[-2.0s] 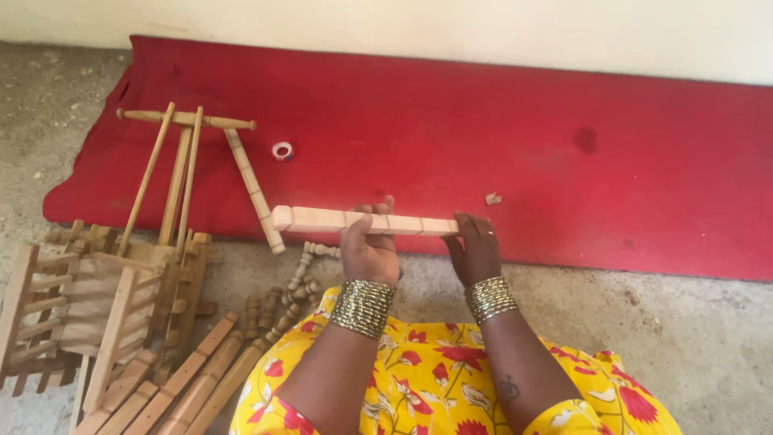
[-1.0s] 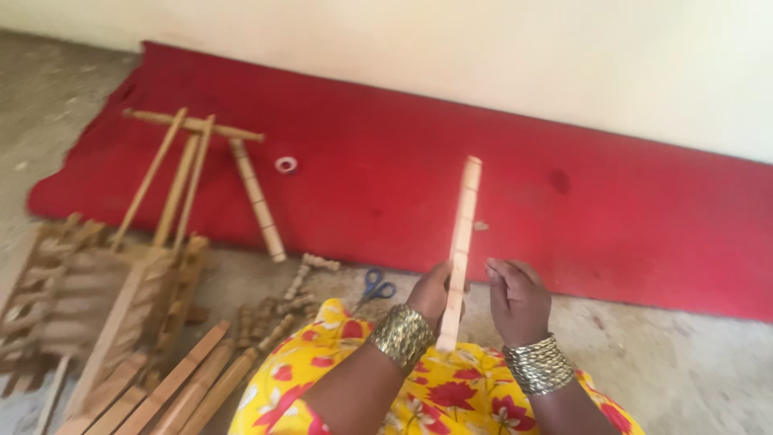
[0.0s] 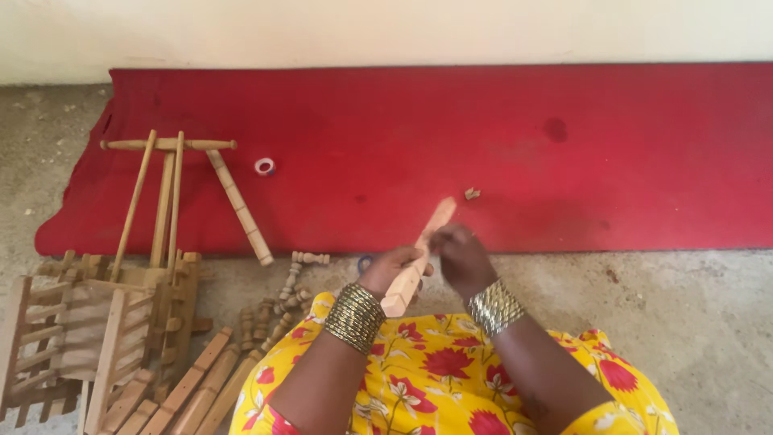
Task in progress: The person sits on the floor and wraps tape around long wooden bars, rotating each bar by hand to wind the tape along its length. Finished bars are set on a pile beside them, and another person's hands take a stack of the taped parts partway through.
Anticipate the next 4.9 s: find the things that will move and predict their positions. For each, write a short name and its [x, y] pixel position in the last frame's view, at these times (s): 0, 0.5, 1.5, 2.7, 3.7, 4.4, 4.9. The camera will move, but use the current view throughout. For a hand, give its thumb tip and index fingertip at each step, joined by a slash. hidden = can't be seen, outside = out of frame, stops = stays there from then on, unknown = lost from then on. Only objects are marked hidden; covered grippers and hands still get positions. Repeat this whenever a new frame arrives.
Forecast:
grooved pale wooden bar: [423, 251] [421, 241] [405, 233] [409, 232] [389, 235] [388, 231] [346, 218]
left hand: [416, 249]/[428, 256] [418, 235]/[429, 233] [390, 224]/[408, 220] [392, 229]/[409, 220] [381, 244]/[378, 225] [379, 227]/[387, 222] [374, 210]/[379, 210]
right hand: [445, 245]/[433, 241] [447, 243]/[432, 231] [445, 236]/[436, 222] [421, 246]/[431, 213] [467, 216]/[465, 199] [458, 223]/[451, 210] [442, 229]/[438, 212]

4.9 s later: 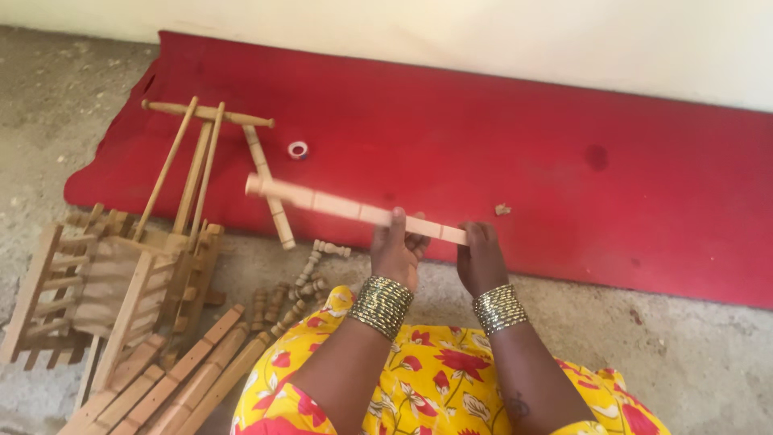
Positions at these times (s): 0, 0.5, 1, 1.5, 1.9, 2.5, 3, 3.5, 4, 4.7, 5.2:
grooved pale wooden bar: [368, 214] [374, 179] [450, 205] [430, 214] [430, 210] [466, 205] [476, 219] [459, 223] [437, 227] [447, 234] [425, 216]
left hand: [398, 211]/[402, 211] [406, 211]/[409, 210] [436, 234]/[452, 235] [446, 228]/[448, 222] [455, 233]/[446, 218] [468, 235]/[470, 219] [466, 238]/[478, 243] [448, 240]/[464, 245] [433, 242]/[448, 242] [434, 245]/[446, 254] [449, 237]/[447, 226]
right hand: [462, 239]/[461, 222] [446, 243]/[438, 228] [460, 219]/[455, 211] [455, 240]/[456, 208] [464, 242]/[463, 210] [492, 227]/[489, 221] [488, 254]/[470, 236] [458, 280]/[461, 234] [437, 267]/[440, 230] [449, 258]/[446, 232] [462, 244]/[463, 226]

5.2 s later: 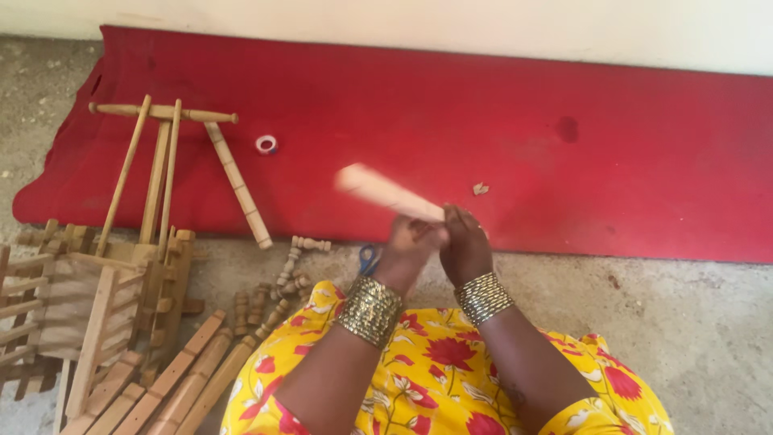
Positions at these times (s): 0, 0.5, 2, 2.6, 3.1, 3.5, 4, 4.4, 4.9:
grooved pale wooden bar: [405, 202] [385, 216] [376, 228] [374, 229] [399, 223] [388, 222] [384, 222] stops
left hand: [430, 221]/[427, 211] [389, 218]/[399, 212] [368, 221]/[373, 205] [373, 225]/[367, 216] [390, 211]/[400, 212] [393, 219]/[388, 211] [388, 218]/[387, 209] [394, 222]/[388, 209] [399, 226]/[388, 212]
right hand: [444, 227]/[444, 209] [437, 230]/[437, 213] [418, 230]/[415, 212] [421, 227]/[418, 210] [436, 223]/[434, 203] [464, 216]/[459, 195] [420, 232]/[414, 210] [413, 235]/[413, 204] [437, 229]/[439, 202]

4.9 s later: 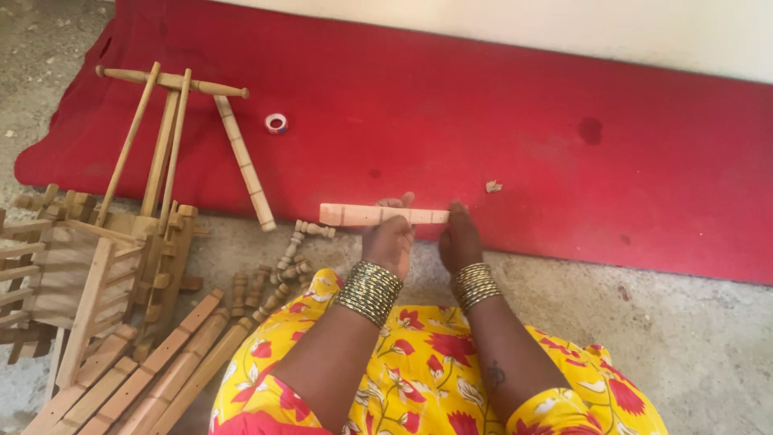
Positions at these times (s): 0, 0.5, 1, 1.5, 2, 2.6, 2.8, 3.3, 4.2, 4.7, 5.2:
grooved pale wooden bar: [389, 216] [388, 221] [386, 220] [396, 216] [388, 211] [363, 173] [352, 145] [375, 155] [416, 196] [442, 214] [435, 236]
left hand: [405, 218]/[395, 203] [384, 201]/[387, 203] [386, 208]/[386, 202] [403, 209]/[396, 203] [418, 200]/[422, 213] [377, 180]/[390, 179] [384, 181]/[395, 175] [396, 179]/[408, 182] [412, 198]/[435, 205] [442, 216]/[454, 215] [440, 238]/[446, 233]
right hand: [444, 223]/[448, 196] [445, 231]/[444, 199] [427, 239]/[420, 204] [413, 240]/[409, 207] [439, 231]/[437, 198] [436, 229]/[447, 212] [418, 238]/[423, 213] [455, 246]/[449, 221] [435, 252]/[424, 240] [449, 240]/[441, 231] [449, 236]/[442, 222]

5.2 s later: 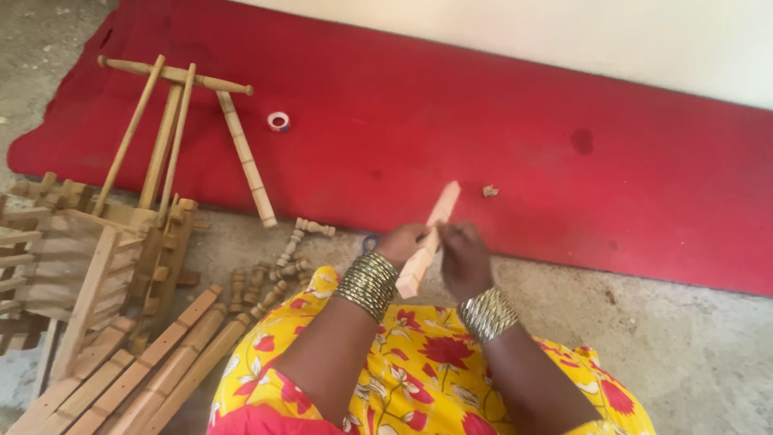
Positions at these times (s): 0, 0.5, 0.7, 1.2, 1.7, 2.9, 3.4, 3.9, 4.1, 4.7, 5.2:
grooved pale wooden bar: [430, 238] [425, 235] [417, 223] [418, 216] [400, 215] [387, 210] [386, 215] [378, 213] [389, 213] [388, 210] [405, 214]
left hand: [435, 241]/[441, 236] [413, 220]/[430, 234] [416, 221]/[420, 229] [432, 236]/[434, 216] [412, 203]/[412, 212] [406, 204]/[399, 198] [405, 201]/[402, 198] [400, 201]/[407, 214] [408, 206]/[410, 225] [398, 207]/[399, 200] [400, 202]/[403, 201]
right hand: [445, 238]/[438, 225] [447, 222]/[435, 208] [441, 230]/[429, 212] [440, 226]/[434, 205] [447, 220]/[441, 209] [446, 217]/[443, 212] [452, 226]/[443, 216] [423, 225]/[412, 216] [453, 225]/[445, 214] [460, 223]/[452, 213] [472, 224]/[467, 211]

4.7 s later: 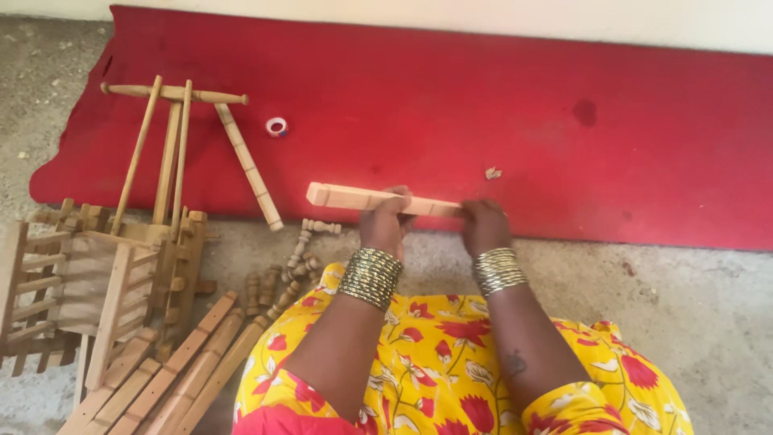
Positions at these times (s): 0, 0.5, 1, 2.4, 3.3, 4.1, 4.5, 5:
grooved pale wooden bar: [394, 203] [411, 205] [426, 208] [406, 213] [359, 208] [340, 223] [335, 223] [333, 224]
small sandpaper piece: hidden hidden [453, 205] hidden [451, 207] hidden hidden [420, 207]
left hand: [403, 199]/[404, 191] [405, 194]/[408, 193] [421, 206]/[424, 192] [380, 199]/[392, 204] [385, 190]/[402, 199] [401, 213]/[392, 204] [400, 216]/[391, 203] [401, 211]/[392, 193]
right hand: [468, 208]/[459, 200] [480, 209]/[473, 196] [466, 221]/[457, 207] [464, 212]/[467, 197] [452, 218]/[454, 201] [442, 224]/[447, 189] [440, 227]/[459, 189] [447, 228]/[444, 191]

